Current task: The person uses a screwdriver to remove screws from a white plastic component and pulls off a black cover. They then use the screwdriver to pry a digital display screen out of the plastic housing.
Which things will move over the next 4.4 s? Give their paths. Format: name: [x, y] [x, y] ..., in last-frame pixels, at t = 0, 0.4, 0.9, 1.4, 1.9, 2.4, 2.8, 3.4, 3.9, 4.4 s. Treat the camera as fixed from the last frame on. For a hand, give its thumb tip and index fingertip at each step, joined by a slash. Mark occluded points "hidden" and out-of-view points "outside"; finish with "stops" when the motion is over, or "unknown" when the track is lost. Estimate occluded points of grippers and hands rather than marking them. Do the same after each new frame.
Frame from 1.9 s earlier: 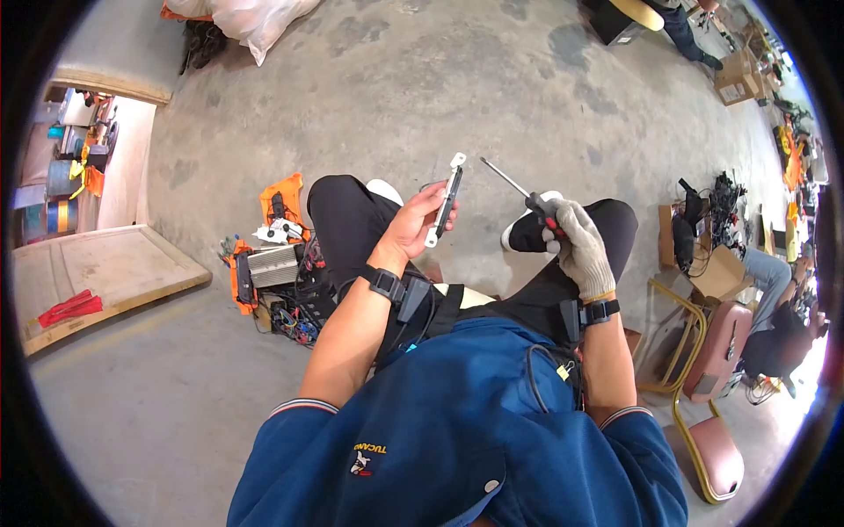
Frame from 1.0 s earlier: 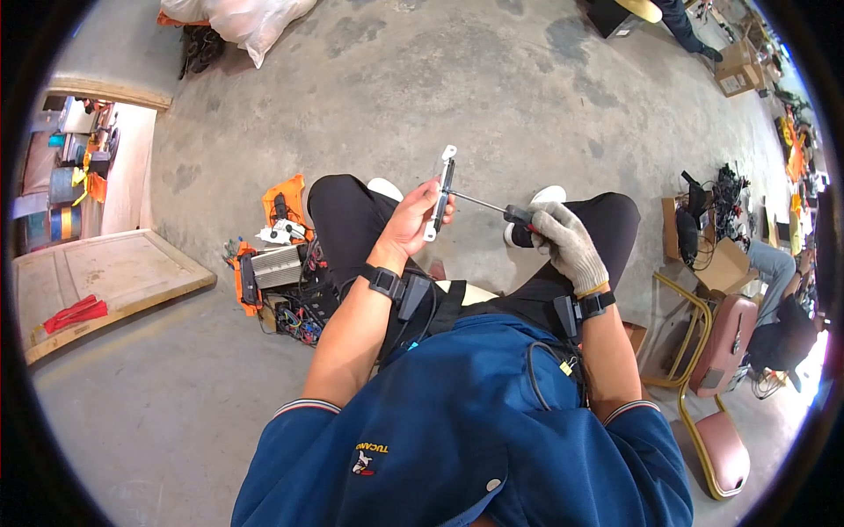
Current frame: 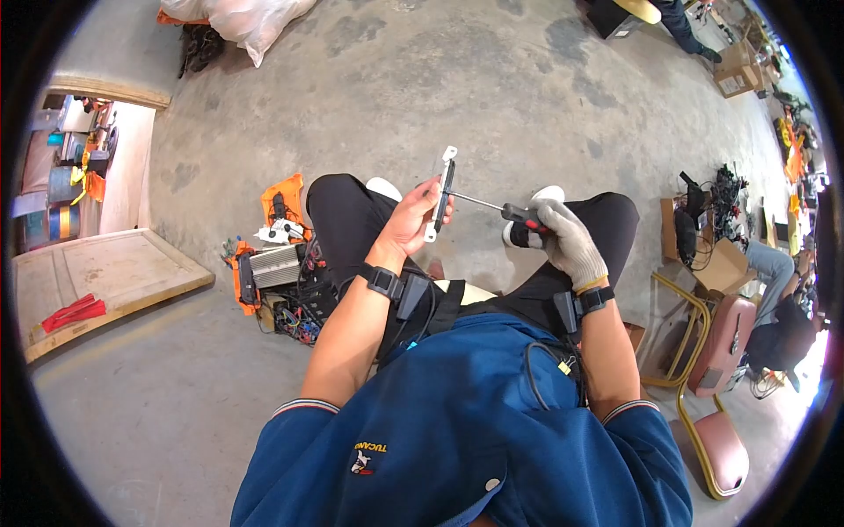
right hand: [546, 203]/[527, 208] [542, 205]/[534, 208] [551, 193]/[542, 200] [555, 195]/[548, 190] [555, 197]/[551, 191] [554, 192]/[543, 195] stops

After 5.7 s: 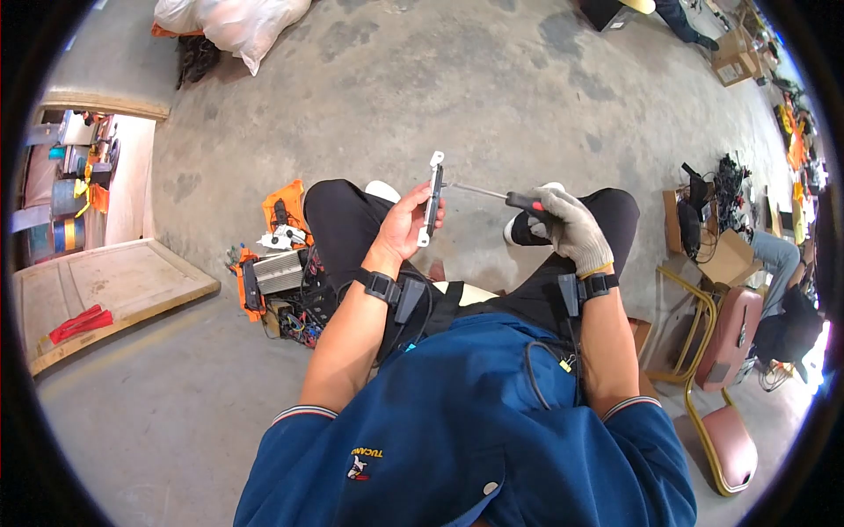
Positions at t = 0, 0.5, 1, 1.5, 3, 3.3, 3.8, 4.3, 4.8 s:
black and red screwdriver: [509, 198] [503, 154] [510, 178] [462, 184] [452, 186] [483, 179] [510, 188] [516, 196] [502, 216]
right hand: [548, 194]/[536, 192] [505, 193]/[496, 181] [490, 207]/[485, 199] [450, 204]/[457, 187] [451, 207]/[458, 196] [473, 201]/[476, 197] [514, 216]/[514, 201] [548, 214]/[541, 195] [537, 222]/[529, 209]

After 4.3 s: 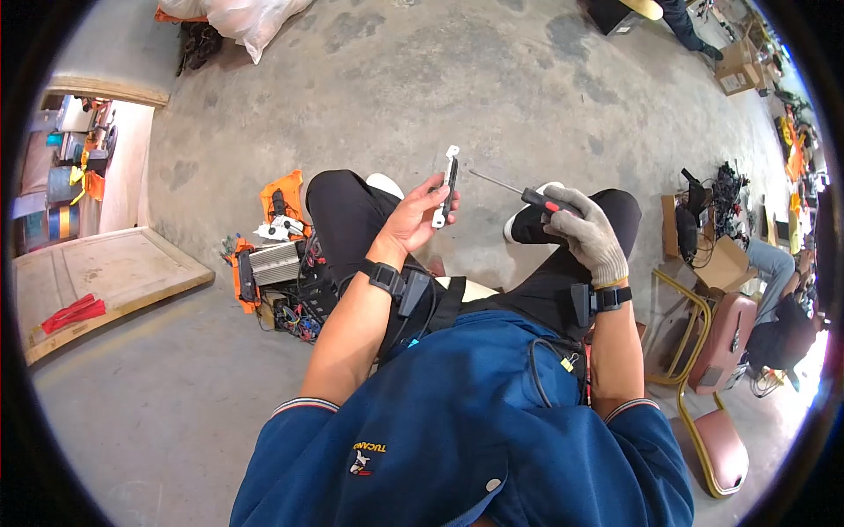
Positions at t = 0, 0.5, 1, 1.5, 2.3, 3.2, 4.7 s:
black and red screwdriver: [525, 194] [509, 212] stops
left hand: [443, 189]/[453, 177] [439, 186]/[452, 194] [438, 184]/[450, 194] [440, 185]/[447, 187] stops
right hand: [556, 212]/[549, 194] [545, 220]/[536, 206] [544, 218]/[534, 205] [548, 215]/[535, 223] [554, 201]/[539, 202] [548, 207]/[532, 207] [543, 209]/[529, 208]

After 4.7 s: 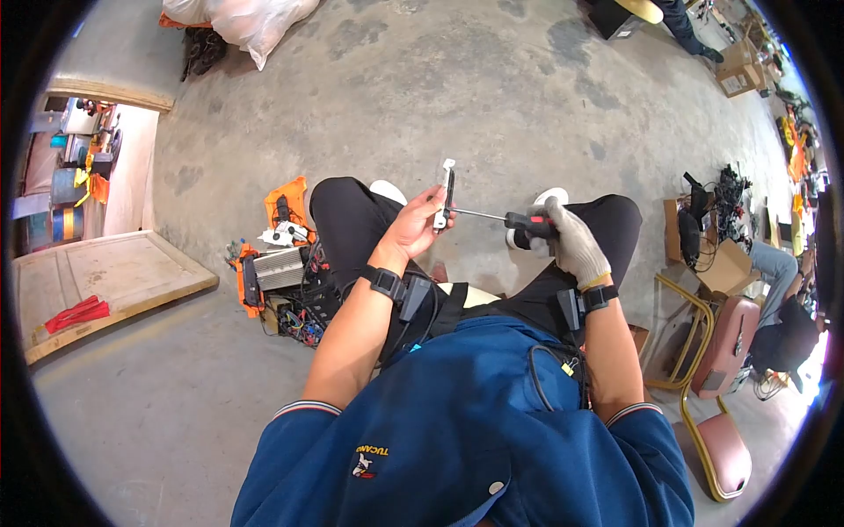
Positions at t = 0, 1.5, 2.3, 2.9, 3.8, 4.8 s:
black and red screwdriver: [508, 219] [508, 213] [510, 215] [511, 215] [461, 188] [455, 192]
left hand: [439, 190]/[448, 194] [439, 190]/[448, 194] [444, 194]/[454, 191] [447, 194]/[453, 195] [445, 194]/[454, 189] [449, 210]/[450, 188]
right hand: [544, 215]/[530, 215] [551, 203]/[538, 203] [548, 206]/[538, 203] [550, 201]/[539, 201] [457, 218]/[462, 206] [455, 220]/[457, 207]

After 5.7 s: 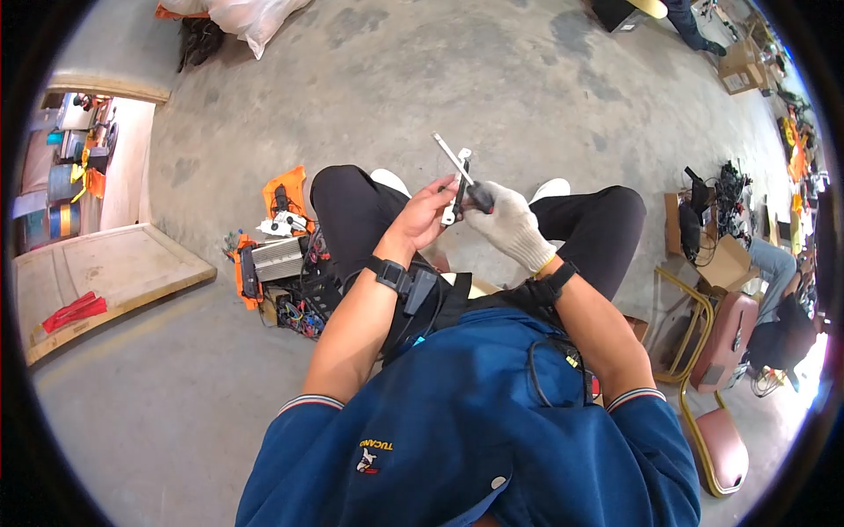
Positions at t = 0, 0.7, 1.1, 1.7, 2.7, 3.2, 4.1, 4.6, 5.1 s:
black and red screwdriver: [472, 184] [458, 187] [457, 185] [490, 179] [540, 170] [534, 169] [490, 183] [477, 193] [487, 189]
white plastic component with dark display: [458, 188] [455, 186] [457, 180] [446, 184] [465, 200] [472, 213] [464, 193] stops
left hand: [451, 185]/[463, 179] [452, 193]/[459, 174] [451, 201]/[458, 177] [445, 180]/[450, 177] [452, 185]/[480, 189] [461, 193]/[487, 205] [463, 197]/[462, 182] [458, 187]/[456, 181] [458, 186]/[460, 178]
right hand: [469, 212]/[473, 201] [459, 209]/[467, 194] [460, 210]/[463, 194] [483, 205]/[488, 202] [521, 184]/[515, 180] [512, 185]/[505, 175] [473, 208]/[484, 199] [462, 222]/[474, 211] [476, 219]/[478, 209]

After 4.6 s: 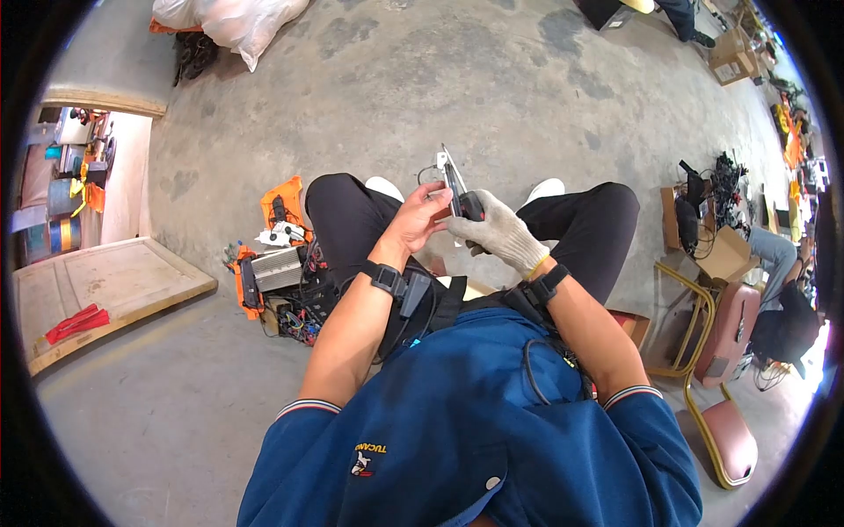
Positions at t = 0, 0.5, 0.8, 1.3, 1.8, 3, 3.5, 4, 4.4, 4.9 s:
black and red screwdriver: [467, 195] [477, 191] [477, 190] [505, 183] [520, 183] stops
white plastic component with dark display: [451, 192] [456, 195] [450, 195] [434, 189] [434, 190] [440, 193] stops
left hand: [449, 190]/[448, 185] [449, 189]/[451, 182] [442, 191]/[453, 180] [417, 183]/[448, 176] [416, 183]/[449, 176] [426, 183]/[452, 180] stops
right hand: [453, 224]/[466, 213] [467, 220]/[469, 211] [461, 220]/[469, 206] [520, 205]/[523, 182] [556, 190]/[562, 174] [545, 188]/[549, 176] [547, 188]/[549, 176] [551, 188]/[550, 169] [546, 187]/[549, 172] [546, 184]/[550, 163]

